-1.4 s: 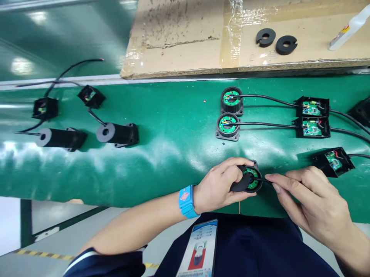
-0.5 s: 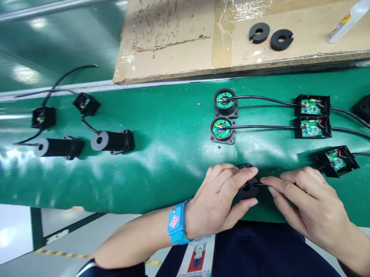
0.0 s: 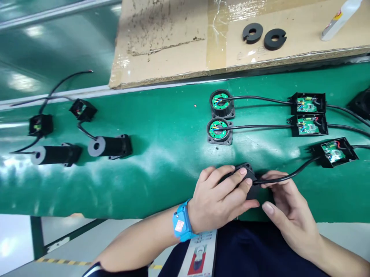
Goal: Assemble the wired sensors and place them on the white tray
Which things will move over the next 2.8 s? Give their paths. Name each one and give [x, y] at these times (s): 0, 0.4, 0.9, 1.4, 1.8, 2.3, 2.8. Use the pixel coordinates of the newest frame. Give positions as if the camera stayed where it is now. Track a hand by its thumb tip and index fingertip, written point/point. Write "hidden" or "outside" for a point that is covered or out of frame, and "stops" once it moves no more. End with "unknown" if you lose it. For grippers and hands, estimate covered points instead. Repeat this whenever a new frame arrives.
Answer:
left hand: [259, 206]/[250, 185] [249, 194]/[248, 174] [246, 173]/[246, 168] [244, 178]/[248, 167] [235, 178]/[240, 186] [235, 177]/[244, 184] [243, 177]/[247, 171]
right hand: [264, 199]/[264, 186] [257, 187]/[259, 174] [255, 184]/[255, 171] [252, 181]/[258, 176] [251, 181]/[259, 178] [249, 185]/[256, 175] [249, 183]/[259, 175]

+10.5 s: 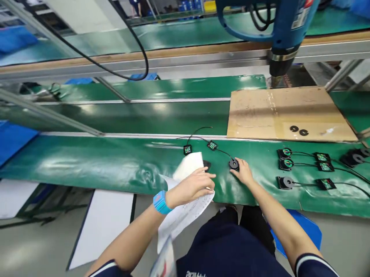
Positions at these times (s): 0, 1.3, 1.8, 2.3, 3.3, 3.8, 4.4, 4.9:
black wired sensor with circuit box: [284, 183] [284, 183] [287, 182] [286, 184] [305, 191] [321, 203] [298, 181] [298, 181]
capped black wired sensor: [234, 164] [263, 155] [258, 161] stops
yellow and white paper sheets: [185, 192] [241, 164] [245, 164] stops
black notched ring cap: [288, 182] [288, 182] [290, 181] [288, 182] [302, 186] [320, 199] [299, 180] [299, 180]
left hand: [214, 191]/[212, 193] [275, 178]/[270, 167] [292, 188]/[281, 175] [293, 189]/[290, 180] [306, 194]/[298, 181] [319, 206]/[313, 198] [291, 176]/[286, 167] [291, 170]/[283, 162]
right hand: [232, 167]/[234, 161] [260, 158]/[256, 150] [296, 172]/[290, 163] [299, 198]/[296, 188] [306, 198]/[303, 183] [318, 204]/[319, 194] [332, 163]/[333, 160] [325, 132]/[330, 133]

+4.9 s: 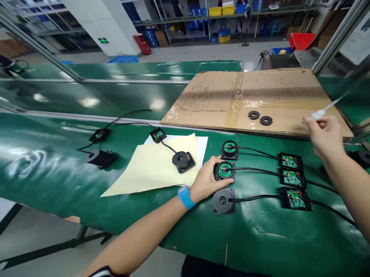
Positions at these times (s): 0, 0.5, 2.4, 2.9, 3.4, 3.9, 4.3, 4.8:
black wired sensor with circuit box: [224, 171] [222, 182] [221, 185] [223, 183] [225, 184] [225, 183] [228, 187] [228, 187]
white glue bottle: [316, 117] [292, 149] [266, 170] [251, 157] [249, 160] [259, 151] [299, 128] [296, 114]
left hand: [233, 181]/[224, 165] [228, 191]/[226, 166] [230, 194]/[227, 169] [232, 193]/[230, 169] [232, 194]/[231, 170] [231, 194]/[231, 172] [226, 152]/[223, 149] [267, 129]/[267, 121]
right hand: [301, 118]/[309, 120] [288, 143]/[286, 142] [256, 166]/[258, 167] [241, 152]/[242, 159] [238, 158]/[240, 161] [255, 141]/[254, 153] [299, 120]/[295, 124] [288, 115]/[298, 110]

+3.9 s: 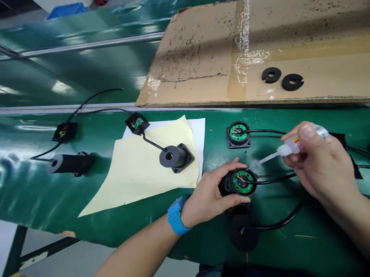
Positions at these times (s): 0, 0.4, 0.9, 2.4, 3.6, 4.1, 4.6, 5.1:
black wired sensor with circuit box: [239, 182] [244, 187] [244, 187] [247, 180] [248, 180] [248, 185] [246, 186] [243, 183]
white glue bottle: [301, 142] outside [350, 64] [345, 67] stops
black notched ring cap: [293, 82] [293, 82] [296, 84] [239, 183] hidden hidden [245, 186] [244, 185]
left hand: [252, 203]/[247, 168] [238, 144]/[232, 138] [294, 97]/[296, 83] [259, 198]/[235, 186] [255, 201]/[259, 172] [252, 203]/[258, 178] [242, 190]/[257, 181] [255, 181]/[254, 158]
right hand: [300, 125]/[288, 144] outside/[364, 80] [339, 66]/[360, 54] [267, 179]/[276, 195] [281, 187]/[269, 182] [254, 234]/[251, 204] [254, 231]/[252, 205] [251, 248]/[249, 203]

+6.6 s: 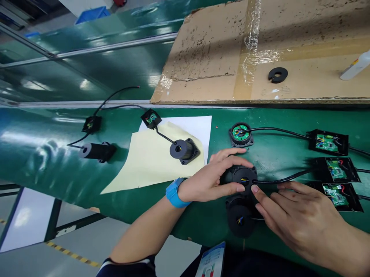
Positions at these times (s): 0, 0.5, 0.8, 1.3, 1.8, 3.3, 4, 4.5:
black wired sensor with circuit box: [240, 216] [240, 216] [240, 216] [240, 216] [241, 218] [265, 236] [265, 236] hidden
black wired sensor with circuit box: [242, 179] [243, 178] [248, 179] [248, 180] [246, 184] [264, 196] [265, 194] hidden
black wired sensor with circuit box: [240, 135] [240, 135] [240, 135] [240, 135] [240, 135] [248, 158] stops
black notched ring cap: [240, 221] [240, 221] [240, 221] [240, 221] [241, 221] [265, 239] [265, 239] hidden
black notched ring cap: [244, 181] [246, 180] [248, 180] [248, 181] [246, 186] [269, 201] [266, 199] hidden
black notched ring cap: [278, 75] [278, 75] [278, 75] [278, 75] [278, 75] [278, 75] [278, 75] [264, 86]
left hand: [245, 190]/[251, 167] [248, 202]/[253, 178] [253, 202]/[241, 187] [251, 199]/[261, 177] [243, 253]/[254, 174] [254, 172]/[250, 158] [265, 95]/[276, 88] [266, 97]/[258, 93]
right hand: [262, 206]/[254, 191] [263, 216]/[254, 189] [263, 218]/[253, 188] [263, 217]/[254, 190] [256, 227]/[255, 190] [297, 251]/[280, 212] [304, 261]/[281, 212] unknown

